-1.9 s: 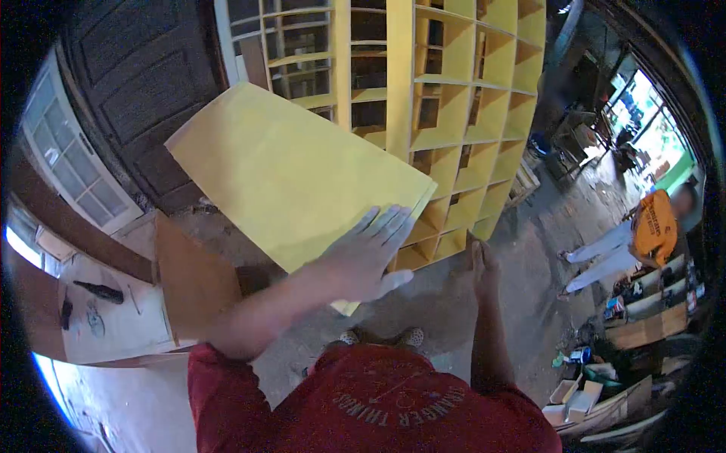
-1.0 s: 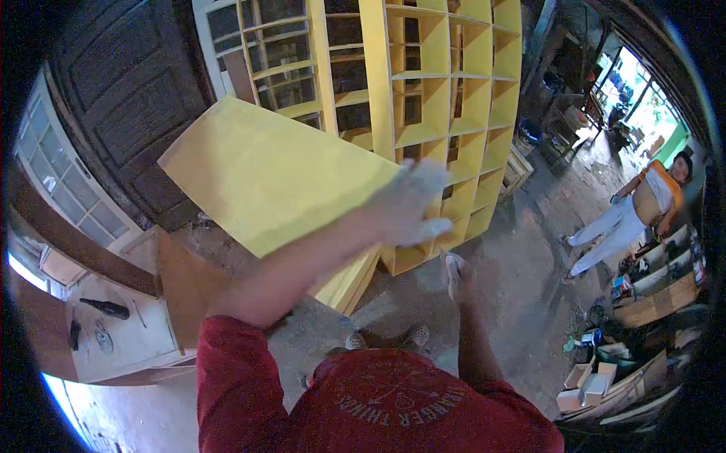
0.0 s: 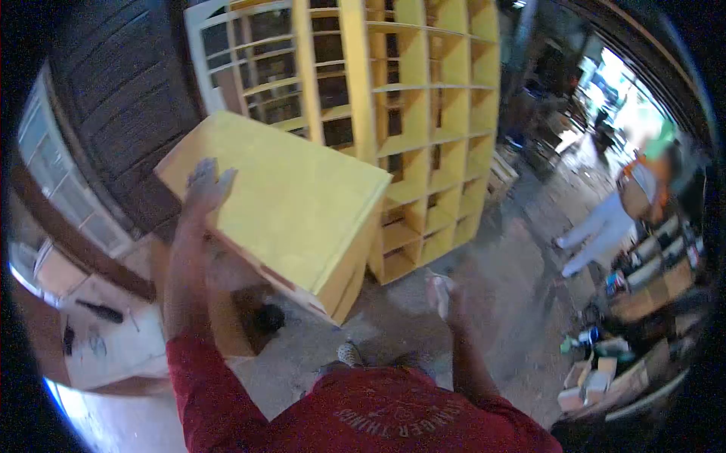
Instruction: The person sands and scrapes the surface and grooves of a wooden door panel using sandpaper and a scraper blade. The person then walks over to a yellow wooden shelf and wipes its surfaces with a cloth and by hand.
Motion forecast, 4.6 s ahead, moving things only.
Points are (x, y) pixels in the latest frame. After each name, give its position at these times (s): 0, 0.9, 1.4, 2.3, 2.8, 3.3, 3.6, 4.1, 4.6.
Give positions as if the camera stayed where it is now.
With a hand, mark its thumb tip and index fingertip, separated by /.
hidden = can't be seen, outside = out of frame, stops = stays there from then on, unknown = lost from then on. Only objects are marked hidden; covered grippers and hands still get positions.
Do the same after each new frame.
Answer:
folded piece of sandpaper: (433, 288) (441, 368) (424, 361) (402, 376) (420, 371) (420, 376) (418, 383) (420, 385) (408, 371)
left hand: (232, 175)/(211, 160) (408, 370)/(408, 333) (330, 255)/(312, 205) (393, 188)/(372, 151) (395, 189)/(375, 151) (390, 191)/(374, 153) (387, 187)/(375, 156) (357, 235)/(358, 201) (308, 300)/(325, 248)
right hand: (438, 281)/(431, 282) (449, 362)/(439, 360) (430, 359)/(426, 354) (407, 372)/(406, 366) (426, 365)/(421, 364) (428, 371)/(422, 372) (426, 378)/(420, 379) (428, 381)/(423, 379) (413, 366)/(409, 366)

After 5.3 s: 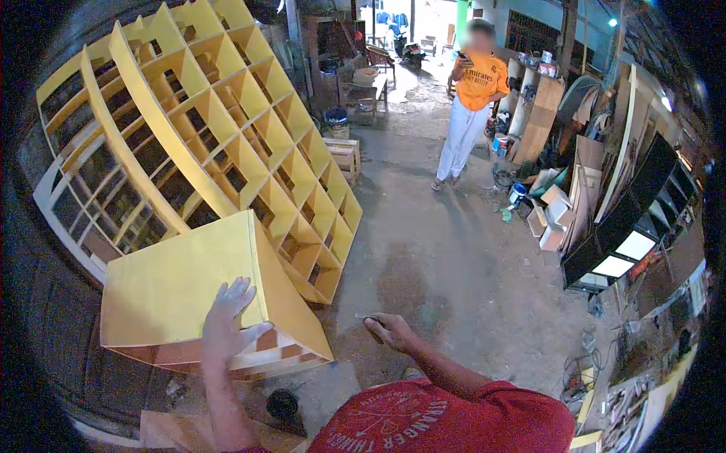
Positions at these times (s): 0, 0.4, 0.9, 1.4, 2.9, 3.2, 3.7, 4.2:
folded piece of sandpaper: (370, 326) (355, 327) (279, 284) (252, 238) (259, 199) (288, 198) (371, 300) hidden
left hand: (267, 330)/(253, 291) (266, 329)/(253, 292) (241, 294)/(222, 270) (261, 293)/(223, 265) (264, 293)/(220, 265) (268, 293)/(223, 259) (253, 211)/(246, 206) (254, 205)/(248, 205)
right hand: (368, 321)/(371, 325) (353, 321)/(350, 319) (276, 306)/(266, 293) (254, 250)/(250, 248) (256, 201)/(252, 197) (284, 201)/(283, 195) (370, 302)/(373, 300) (409, 301)/(406, 299)

